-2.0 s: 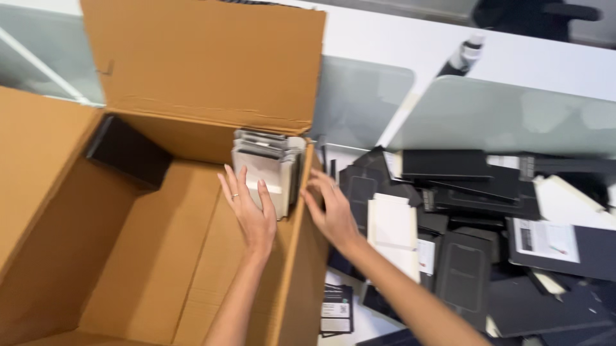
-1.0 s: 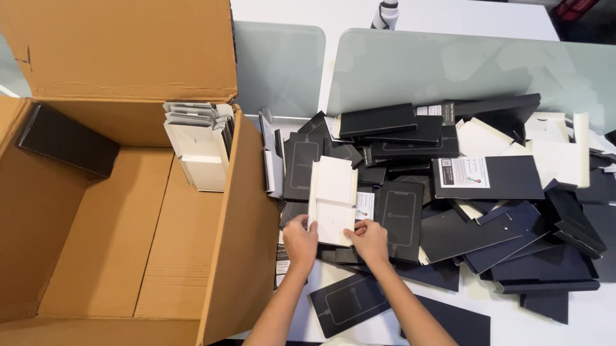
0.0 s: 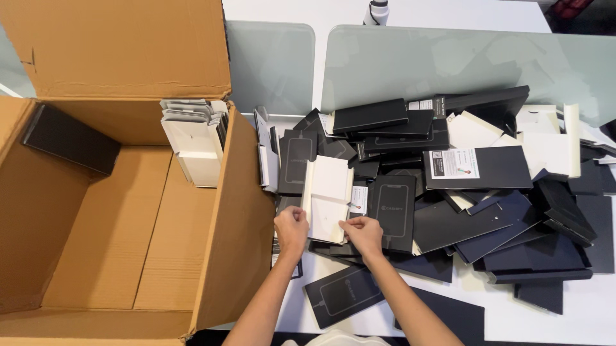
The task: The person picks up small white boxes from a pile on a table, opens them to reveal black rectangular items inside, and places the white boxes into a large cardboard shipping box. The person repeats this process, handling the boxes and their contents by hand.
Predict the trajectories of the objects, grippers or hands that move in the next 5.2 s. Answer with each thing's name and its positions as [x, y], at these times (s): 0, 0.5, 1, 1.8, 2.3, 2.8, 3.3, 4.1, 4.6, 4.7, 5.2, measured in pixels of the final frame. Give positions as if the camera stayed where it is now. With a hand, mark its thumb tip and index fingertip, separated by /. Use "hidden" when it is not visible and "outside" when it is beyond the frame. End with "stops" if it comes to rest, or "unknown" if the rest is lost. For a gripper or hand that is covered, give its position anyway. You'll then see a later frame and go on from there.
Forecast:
white and black box insert tray: [327, 199] [338, 186] [340, 165] [321, 176] [322, 167] [146, 124] [178, 143] [190, 148] stops
white and black notched insert tray: hidden [334, 210] [334, 210] [334, 210] [334, 210] [334, 210] [334, 210] [334, 210] [334, 210] [334, 210] [332, 196]
left hand: [303, 212]/[301, 210] [314, 210]/[311, 205] [338, 188]/[311, 157] [327, 192]/[340, 173] [305, 183]/[303, 169] [146, 130]/[124, 118] [188, 169]/[183, 165] [189, 166]/[179, 162] [168, 145]/[127, 137] [171, 134]/[131, 123] [313, 180]/[301, 164]
right hand: [341, 224]/[346, 226] [340, 213]/[345, 212] [378, 193]/[374, 178] [371, 191]/[370, 171] [338, 163]/[340, 124] [202, 94]/[209, 89] [194, 123]/[200, 118] [209, 131]/[215, 128] [225, 136]/[230, 128] [249, 142]/[252, 137] [351, 195]/[355, 190]

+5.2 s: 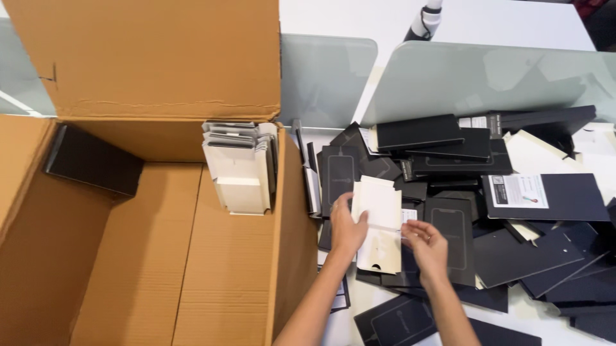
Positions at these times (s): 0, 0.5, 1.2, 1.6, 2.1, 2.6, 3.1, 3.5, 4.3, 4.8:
white and black notched insert tray: [377, 224] [376, 222] [380, 209] [377, 184] [365, 178] [345, 188] [247, 173] [239, 175] stops
left hand: [365, 213]/[351, 194] [352, 229]/[347, 225] [346, 221]/[344, 212] [374, 195]/[340, 161] [370, 194]/[352, 184] [344, 194]/[319, 175] [209, 185]/[184, 166] [223, 204]/[215, 200] [267, 208]/[209, 190] [264, 202]/[208, 185]
right hand: [405, 228]/[407, 222] [394, 243]/[404, 236] [407, 227]/[410, 222] [442, 205]/[435, 200] [409, 233]/[396, 229] [395, 209]/[394, 197] [297, 168]/[284, 152] [238, 161]/[246, 145] [250, 160]/[258, 152] [245, 158]/[256, 153]

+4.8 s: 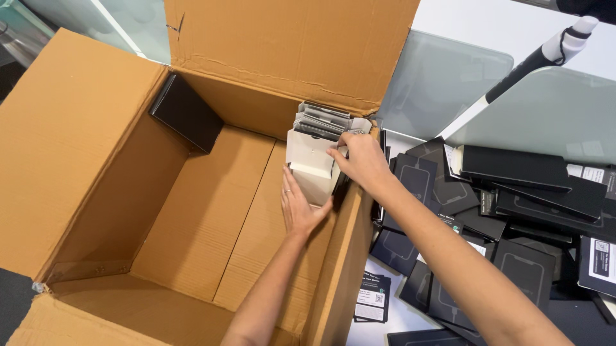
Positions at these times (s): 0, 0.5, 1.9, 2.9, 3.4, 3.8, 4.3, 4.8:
white and black notched insert tray: [313, 168] [315, 164] [329, 168] stops
black box with white label: [599, 263] [599, 263] [599, 263] [599, 263] [608, 260] [506, 267] [499, 263] [516, 269]
black and white box insert tray: [386, 176] [386, 176] [386, 176] [386, 176] [386, 176] [386, 176] [385, 177] [440, 234]
left hand: [331, 198]/[281, 167] [336, 192]/[287, 163] [306, 174]/[273, 159] [564, 253]/[536, 225] [563, 244]/[547, 235] [456, 253]/[446, 243] [384, 210]/[365, 200] [436, 275]/[444, 262]
right hand: [330, 151]/[341, 148] [338, 152]/[346, 141] [344, 182]/[353, 176] outside outside [579, 301]/[576, 281] [556, 295]/[554, 278] [560, 294]/[556, 277]

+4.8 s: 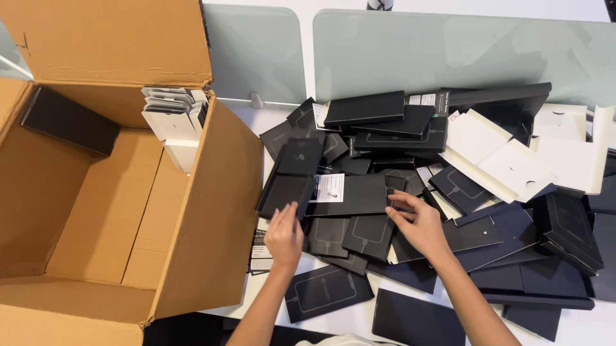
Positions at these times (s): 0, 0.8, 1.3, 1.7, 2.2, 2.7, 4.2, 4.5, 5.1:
black box with white label: [346, 194] [363, 191] [363, 191] [363, 191] [363, 191] hidden hidden hidden hidden
black and white box insert tray: [290, 179] [315, 190] [321, 189] stops
white notched insert tray: [497, 159] [497, 159] [480, 156] [482, 163] [565, 159] [359, 207] [367, 214] stops
black box with phone outline: [460, 189] [460, 189] [460, 189] [460, 189] [460, 189] [460, 189] [403, 99] [384, 103] [384, 103]
left hand: [292, 216]/[293, 202] [335, 228]/[325, 199] [419, 168]/[411, 162] [418, 168]/[408, 164] [401, 171]/[402, 172] [330, 179]/[301, 180] [378, 114]/[348, 110] [398, 158]/[365, 135] [436, 197]/[449, 190]
right hand: [389, 210]/[390, 197] [412, 207]/[414, 193] [507, 167]/[538, 151] [521, 174]/[520, 174] [600, 182]/[594, 174] [397, 231]/[393, 221] [466, 100]/[475, 84] [472, 136]/[480, 123] [511, 172]/[514, 168]

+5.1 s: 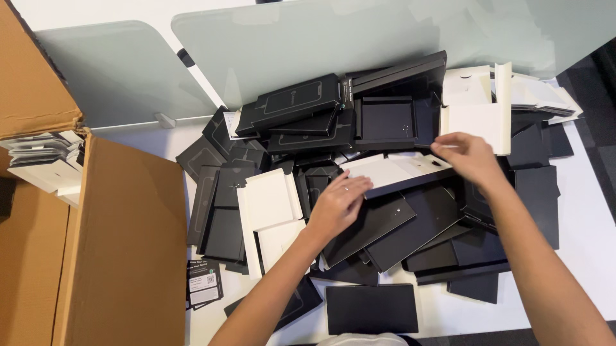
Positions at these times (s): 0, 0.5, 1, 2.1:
black and white notched insert tray: [397, 173] [263, 171] [262, 184] [262, 184]
white insert tray with raised flap: [475, 109] [475, 109] [482, 111] [341, 168]
left hand: [361, 194]/[371, 184] [223, 201]/[220, 200] [277, 191]/[239, 180] [236, 214]/[224, 206]
right hand: [435, 149]/[440, 144] [455, 136]/[449, 137] [496, 144]/[532, 131] [363, 211]/[369, 192]

